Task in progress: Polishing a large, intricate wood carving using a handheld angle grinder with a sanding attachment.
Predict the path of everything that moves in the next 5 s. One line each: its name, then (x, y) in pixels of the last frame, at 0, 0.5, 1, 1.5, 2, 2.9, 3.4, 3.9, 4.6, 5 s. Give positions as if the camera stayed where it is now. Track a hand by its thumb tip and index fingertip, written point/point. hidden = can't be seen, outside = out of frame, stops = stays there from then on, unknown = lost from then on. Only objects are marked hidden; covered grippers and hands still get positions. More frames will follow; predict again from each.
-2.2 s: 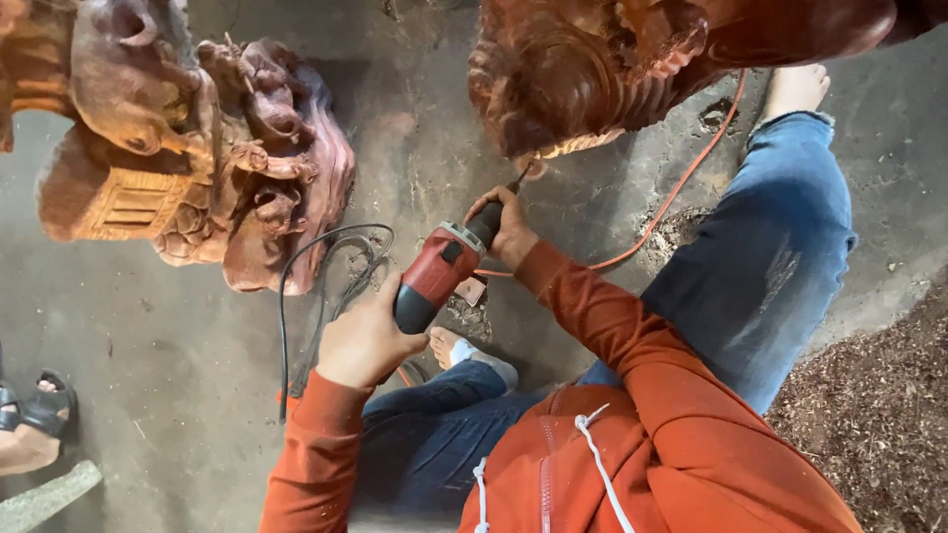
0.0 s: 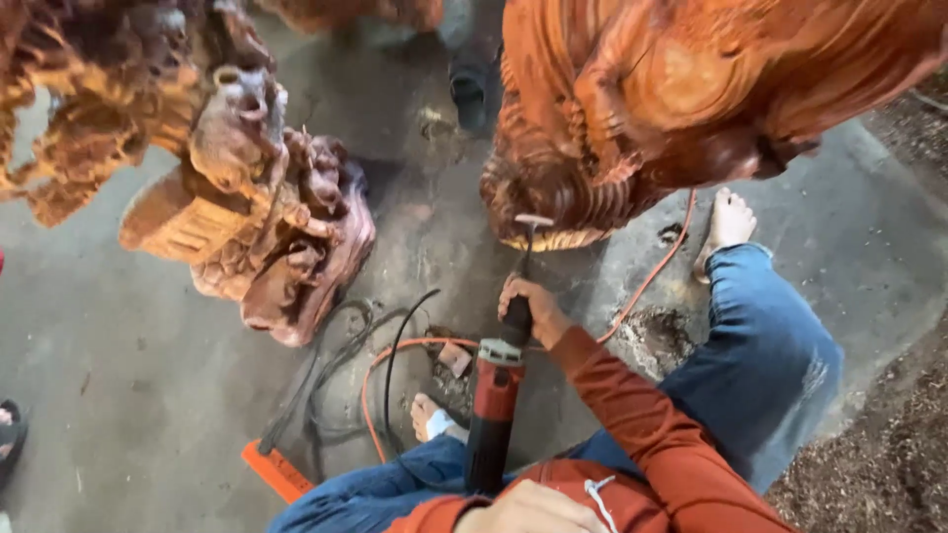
red and black grinder with sanding attachment: (499, 367) (499, 352) (501, 344) (502, 292) (521, 274) (547, 224) (619, 178) (597, 102) (589, 94) (586, 102)
right hand: (508, 291)/(510, 287) (514, 279)/(518, 276) (515, 274)/(517, 281) (509, 192)/(517, 199) (526, 193)/(538, 190) (529, 133)/(551, 101) (638, 97)/(666, 77) (638, 32)/(649, 35) (614, 25)/(621, 42) (608, 33)/(622, 36)

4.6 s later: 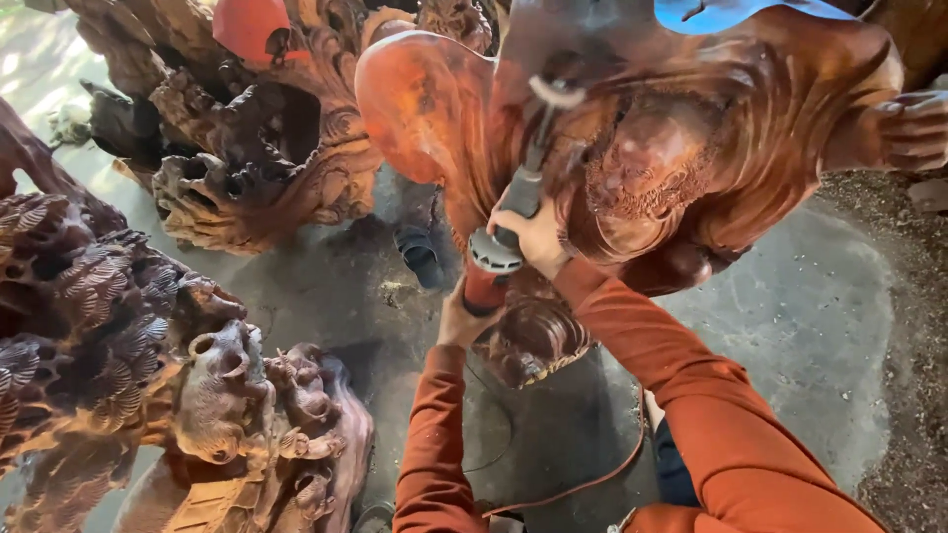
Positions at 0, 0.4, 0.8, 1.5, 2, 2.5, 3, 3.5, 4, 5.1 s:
red and black grinder with sanding attachment: (492, 259) (493, 263) (506, 317) (631, 280) (640, 272) (620, 265) (613, 274) (596, 272) (571, 258) (561, 134)
left hand: (505, 309)/(481, 271) (507, 310)/(485, 277) (561, 362)/(530, 343) (713, 365)/(718, 346) (732, 354)/(736, 332) (709, 355)/(705, 327) (682, 364)/(674, 336) (652, 357)/(643, 335) (619, 348)/(611, 322) (601, 267)/(592, 233)
right hand: (480, 218)/(493, 226) (479, 221)/(491, 216) (464, 272)/(477, 256) (566, 230)/(589, 233) (576, 223)/(599, 221) (554, 208)/(564, 202) (558, 207)/(568, 205) (551, 200)/(560, 197) (538, 179)/(546, 183) (535, 4)/outside

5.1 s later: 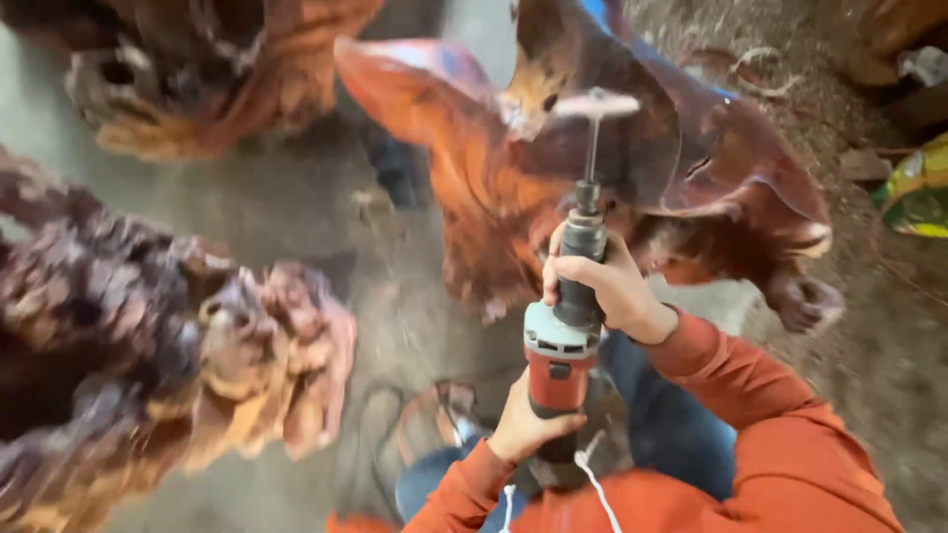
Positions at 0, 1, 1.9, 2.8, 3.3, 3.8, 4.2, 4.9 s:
red and black grinder with sanding attachment: (561, 343) (497, 316) (521, 355) (547, 370) (634, 323) (629, 224) (643, 251) (646, 221)
left hand: (574, 425)/(567, 375) (583, 403)/(542, 387) (614, 448)/(568, 420) (611, 486)/(558, 448) (701, 464)/(629, 441) (738, 278)/(659, 324) (765, 296)/(687, 341) (769, 272)/(674, 311)
right hand: (559, 269)/(552, 253) (431, 190)/(442, 191) (445, 232)/(461, 250) (524, 228)/(532, 241) (617, 201)/(612, 209) (566, 124)/(570, 134) (564, 153)/(570, 159) (579, 127)/(582, 133)

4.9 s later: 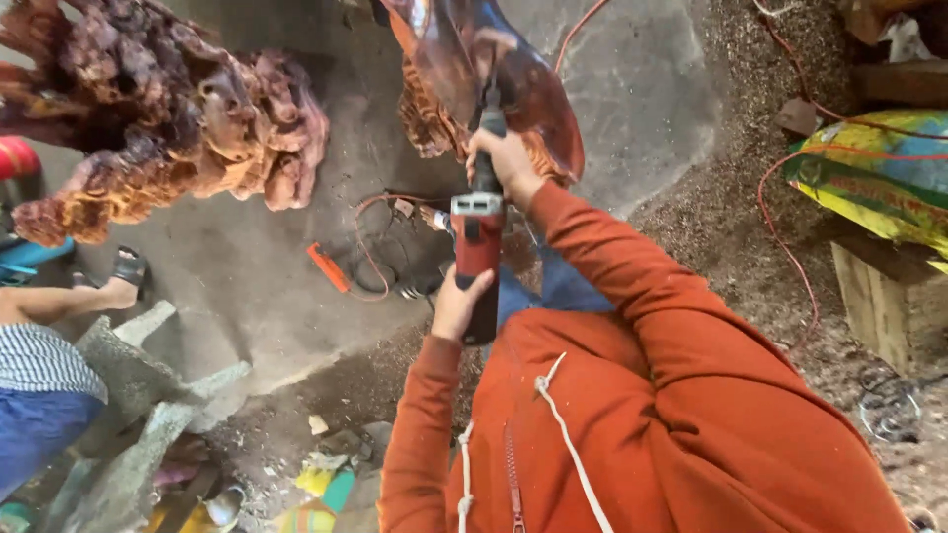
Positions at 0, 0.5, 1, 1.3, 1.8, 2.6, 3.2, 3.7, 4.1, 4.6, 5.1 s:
red and black grinder with sanding attachment: (477, 219) (486, 229) (500, 245) (510, 255) (526, 256) (568, 272) (546, 270) (543, 272) (544, 284) (533, 302) (526, 292)
left hand: (498, 273)/(475, 263) (505, 284)/(483, 278) (511, 298)/(486, 292) (519, 306)/(493, 300) (528, 310)/(498, 300) (551, 326)/(517, 305) (524, 316)/(505, 275) (520, 319)/(496, 288) (534, 330)/(509, 308) (531, 358)/(504, 339) (548, 359)/(504, 305)
right hand: (472, 145)/(476, 145) (484, 158)/(491, 159) (513, 174)/(518, 179) (527, 185)/(535, 187) (554, 191)/(556, 201) (617, 222)/(610, 230) (607, 228)/(605, 232) (598, 227)/(595, 236) (587, 237)/(585, 242) (565, 243)/(567, 245) (514, 215)/(527, 209)

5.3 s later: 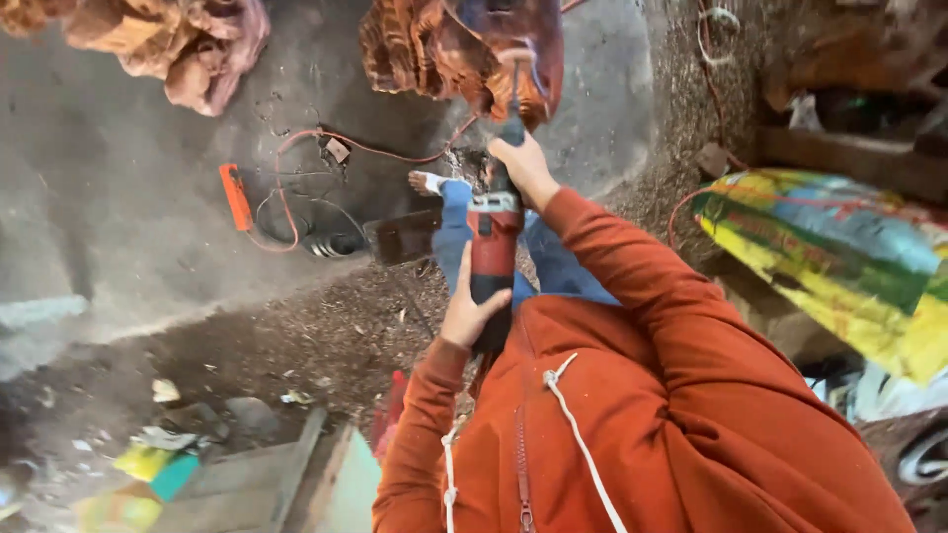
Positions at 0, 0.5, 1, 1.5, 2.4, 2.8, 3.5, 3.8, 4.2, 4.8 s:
red and black grinder with sanding attachment: (495, 219) (488, 232) (492, 225) (496, 229) (476, 141) (491, 141) (489, 97) (489, 112) (472, 95) (474, 102)
left hand: (519, 289)/(471, 234) (515, 291)/(467, 246) (518, 287)/(468, 243) (523, 290)/(474, 245) (503, 214)/(450, 168) (513, 211)/(461, 162) (528, 170)/(462, 128) (534, 170)/(463, 141) (526, 146)/(450, 124) (524, 152)/(451, 128)
right hand: (490, 147)/(498, 144) (480, 159)/(489, 153) (481, 151)/(491, 145) (489, 153)/(500, 149) (474, 56)/(485, 50) (494, 57)/(503, 53) (483, 13)/(491, 13) (466, 26)/(474, 21) (448, 7)/(455, 1) (445, 11)/(453, 5)

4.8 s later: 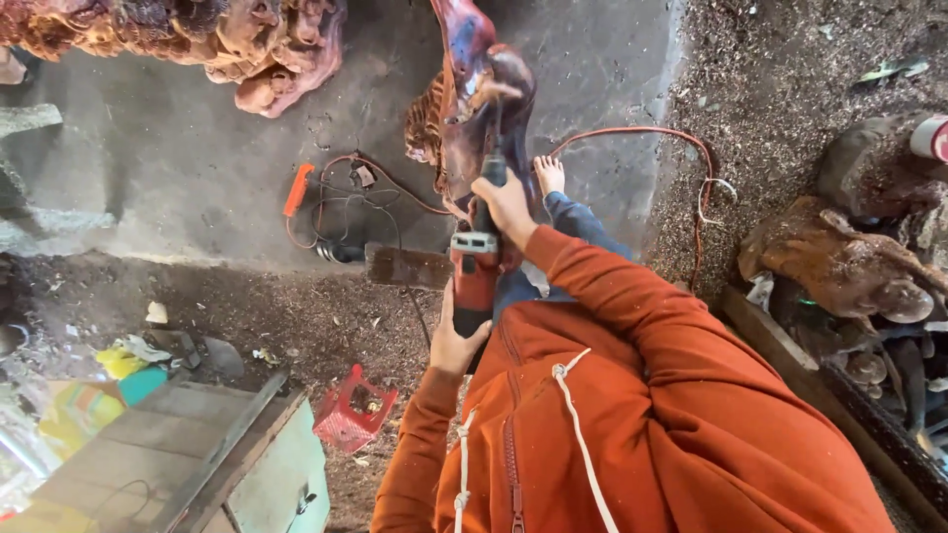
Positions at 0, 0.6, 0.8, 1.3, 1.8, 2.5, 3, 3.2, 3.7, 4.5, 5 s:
red and black grinder with sanding attachment: (476, 256) (469, 269) (473, 259) (486, 249) (483, 250) (492, 248) (489, 241) (483, 266) (481, 275) (392, 327) (400, 327)
left hand: (497, 316)/(451, 269) (497, 324)/(447, 282) (501, 316)/(450, 274) (503, 313)/(457, 266) (507, 311)/(457, 265) (506, 319)/(466, 268) (499, 312)/(460, 263) (494, 330)/(456, 281) (490, 337)/(453, 288) (430, 374)/(394, 345) (423, 376)/(401, 352)
right hand: (478, 181)/(487, 175) (460, 199)/(468, 191) (468, 187)/(475, 180) (487, 173)/(495, 170) (481, 176)/(488, 172) (503, 183)/(510, 182) (499, 180)/(506, 177) (493, 201)/(500, 200) (492, 212)/(500, 210) (522, 253)/(527, 220) (555, 225)/(534, 200)

